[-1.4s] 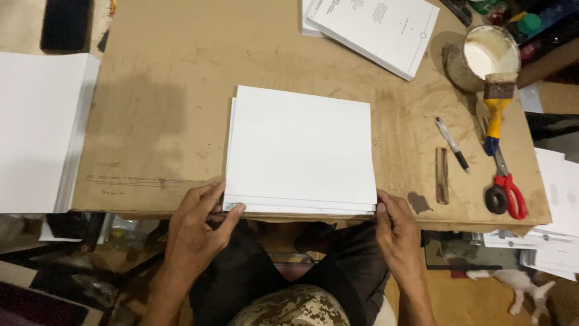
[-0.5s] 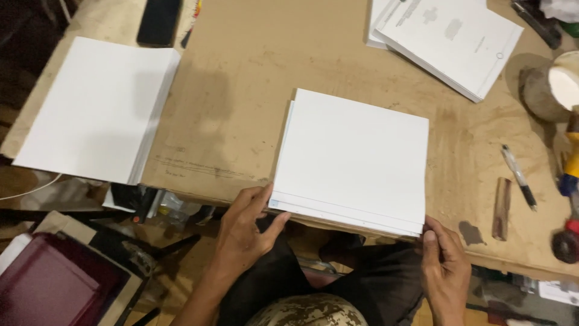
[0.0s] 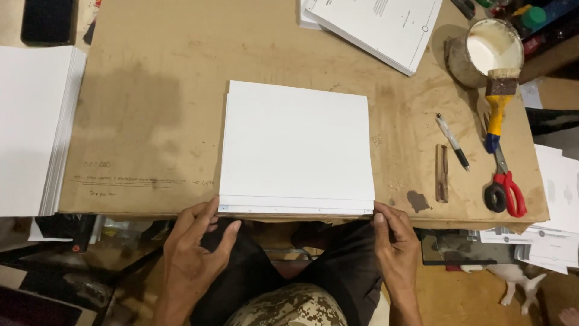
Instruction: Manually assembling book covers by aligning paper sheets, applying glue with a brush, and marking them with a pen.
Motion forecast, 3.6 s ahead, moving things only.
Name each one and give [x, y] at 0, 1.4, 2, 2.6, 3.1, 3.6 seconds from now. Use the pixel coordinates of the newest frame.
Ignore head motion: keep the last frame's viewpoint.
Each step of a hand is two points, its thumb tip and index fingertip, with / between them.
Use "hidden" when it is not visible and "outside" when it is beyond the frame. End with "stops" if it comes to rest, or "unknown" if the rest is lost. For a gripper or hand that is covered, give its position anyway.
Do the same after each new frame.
left hand: [235, 227]/[215, 195] [222, 211]/[214, 192] [226, 214]/[215, 191] [224, 209]/[220, 193] [222, 208]/[218, 193] [223, 213]/[216, 198]

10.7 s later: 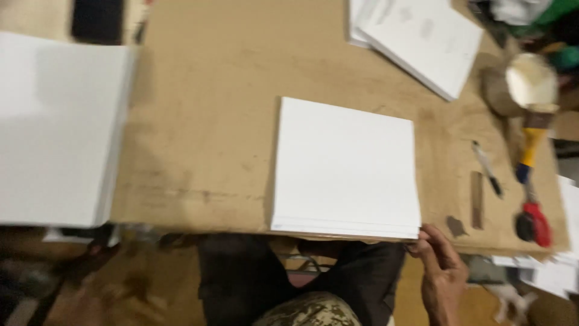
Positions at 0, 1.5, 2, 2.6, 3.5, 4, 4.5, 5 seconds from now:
yellow-handled glue brush: [534, 140] [534, 140] [534, 140] [534, 140] [534, 140] [534, 140] [534, 140] [517, 131]
white paper sheet: [347, 165] [336, 166] [328, 168] [335, 167] [332, 170] stops
left hand: [105, 277]/[103, 270] [251, 240]/[256, 216] [249, 242]/[270, 222] [254, 236]/[270, 218] [266, 232]/[273, 218] [271, 230]/[274, 217] [345, 207]/[343, 180] [343, 211]/[346, 171]
right hand: [422, 240]/[425, 228] [420, 241]/[415, 229] [418, 246]/[415, 228] [417, 247]/[410, 229] [410, 244]/[406, 229] [412, 242]/[406, 229] [410, 243]/[403, 229] [525, 131]/[519, 132]

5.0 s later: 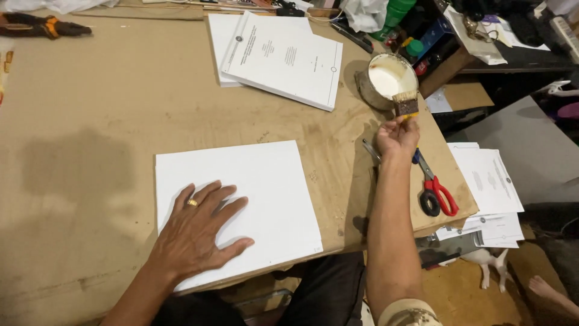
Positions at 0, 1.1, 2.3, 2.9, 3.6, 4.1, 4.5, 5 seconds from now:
yellow-handled glue brush: [407, 118] [429, 58] [359, 262] [324, 275] [346, 266] [330, 272] [329, 276] [340, 274]
left hand: [248, 242]/[242, 203] [252, 241]/[246, 200] [242, 233]/[245, 203] [240, 240]/[241, 203] [232, 228]/[235, 202] [233, 227]/[183, 189] [237, 224]/[182, 188] [241, 228]/[198, 187]
right hand: [414, 116]/[411, 117] [416, 65]/[427, 64] [370, 244]/[380, 236] [336, 257]/[345, 251] [355, 255]/[363, 250] [357, 251]/[349, 243] [353, 255]/[344, 247] [360, 254]/[358, 244]

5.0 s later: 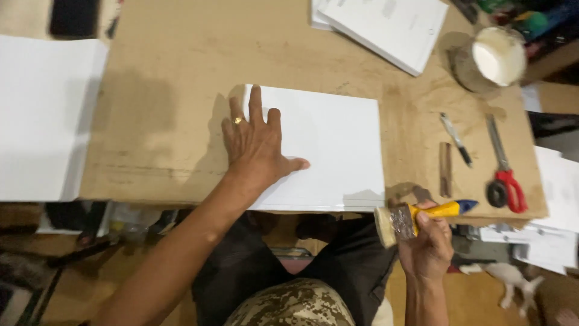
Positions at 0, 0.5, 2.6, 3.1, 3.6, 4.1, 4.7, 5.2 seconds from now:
yellow-handled glue brush: [423, 217] [337, 232] [439, 236] [450, 233] [324, 234] [288, 264] [535, 237] [511, 107]
left hand: [307, 167]/[276, 118] [312, 173]/[304, 130] [313, 181]/[302, 132] [313, 182]/[299, 131] [317, 181]/[304, 130] [311, 179]/[297, 131] [312, 175]/[299, 131] [317, 170]/[303, 129]
right hand: [423, 217]/[423, 208] [322, 230]/[328, 219] [412, 229]/[419, 223] [426, 223]/[432, 218] [312, 228]/[319, 216] [276, 259]/[274, 245] [526, 227]/[529, 225] [516, 104]/[506, 104]

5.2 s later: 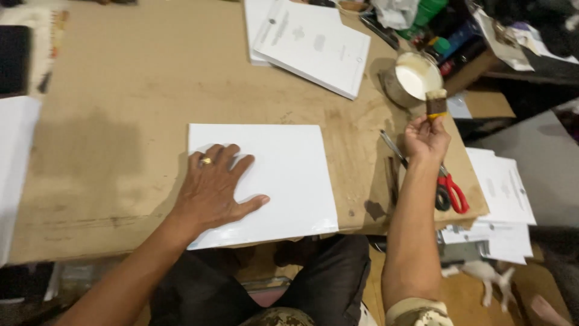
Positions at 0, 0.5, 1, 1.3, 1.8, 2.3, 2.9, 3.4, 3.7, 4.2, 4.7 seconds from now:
yellow-handled glue brush: [437, 120] [426, 130] [426, 130] [426, 130] [426, 130] [426, 130] [426, 130] [426, 130] hidden hidden hidden
white paper sheet: [261, 181] [261, 181] [263, 178] [265, 174] [356, 111] [351, 114] [354, 113] [359, 114] [319, 112] [302, 176] [316, 158]
white paper sheet: hidden hidden hidden [271, 236] [261, 188] [261, 186] [1, 167] outside outside stops
left hand: [265, 201]/[250, 162] [262, 197]/[248, 163] [261, 198]/[249, 164] [253, 190]/[243, 153] [217, 170]/[194, 118] [221, 162]/[201, 134] outside unknown
right hand: [440, 116]/[433, 117] [311, 125]/[310, 115] [319, 143]/[325, 123] [313, 167]/[312, 166] [373, 159]/[373, 146] [372, 162]/[373, 144] [372, 160]/[374, 149] [380, 163]/[378, 161] [382, 163]/[392, 147] [393, 181]/[398, 149] [360, 179]/[360, 175]

